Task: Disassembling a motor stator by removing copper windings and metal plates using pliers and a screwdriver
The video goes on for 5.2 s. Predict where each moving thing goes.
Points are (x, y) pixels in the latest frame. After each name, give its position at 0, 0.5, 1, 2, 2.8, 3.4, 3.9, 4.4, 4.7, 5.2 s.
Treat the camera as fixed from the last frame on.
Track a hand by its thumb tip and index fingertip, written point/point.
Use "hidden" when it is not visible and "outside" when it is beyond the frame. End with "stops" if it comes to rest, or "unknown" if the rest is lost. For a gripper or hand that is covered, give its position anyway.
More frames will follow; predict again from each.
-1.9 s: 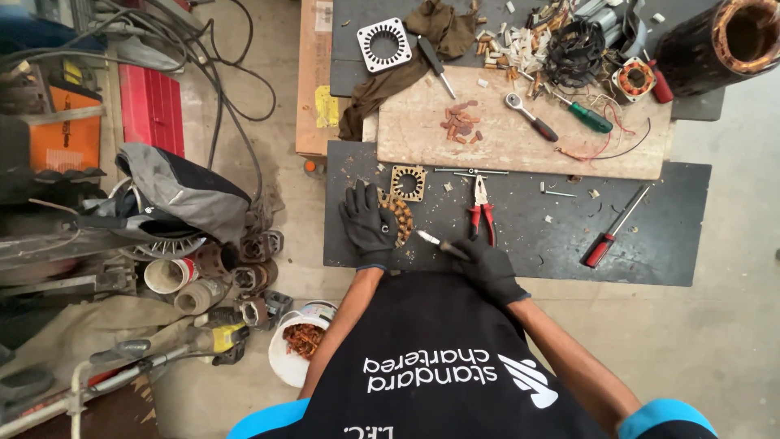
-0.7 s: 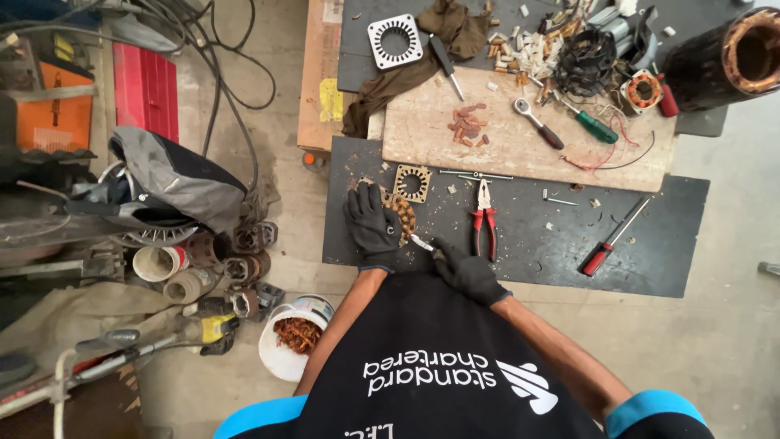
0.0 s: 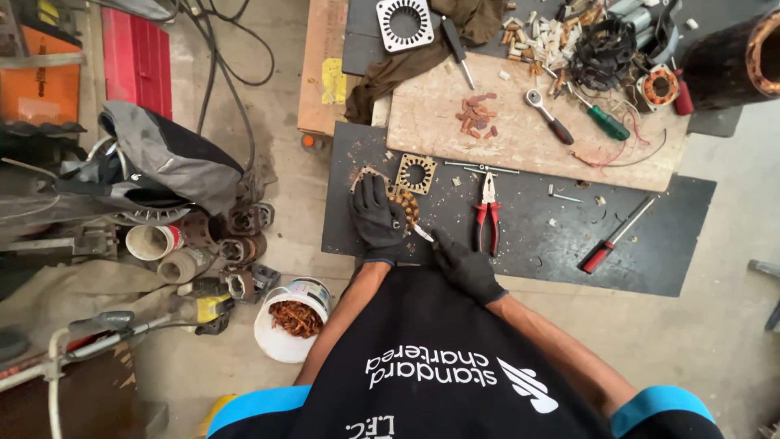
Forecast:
left hand: (387, 202)/(377, 177) (403, 209)/(385, 174) (393, 211)/(388, 178) (407, 201)/(409, 171) stops

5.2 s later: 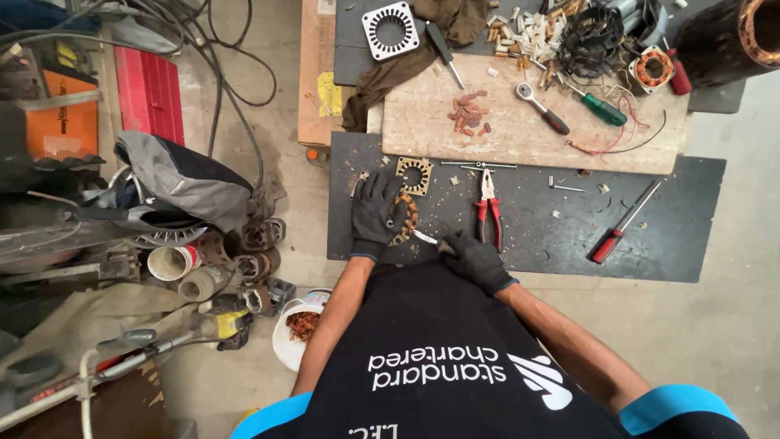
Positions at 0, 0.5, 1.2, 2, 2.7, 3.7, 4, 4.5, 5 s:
stator with copper windings: (401, 218) (401, 216) (402, 217) (403, 206) (401, 217) (400, 212) (401, 201) (403, 217) (401, 220)
right hand: (444, 262)/(444, 238) (441, 260)/(444, 238) (441, 255)/(445, 236) (443, 241)/(450, 237) (446, 259)/(444, 235) (442, 249)/(449, 233) (442, 236)/(452, 229) (444, 252)/(450, 232) (443, 259)/(444, 238)

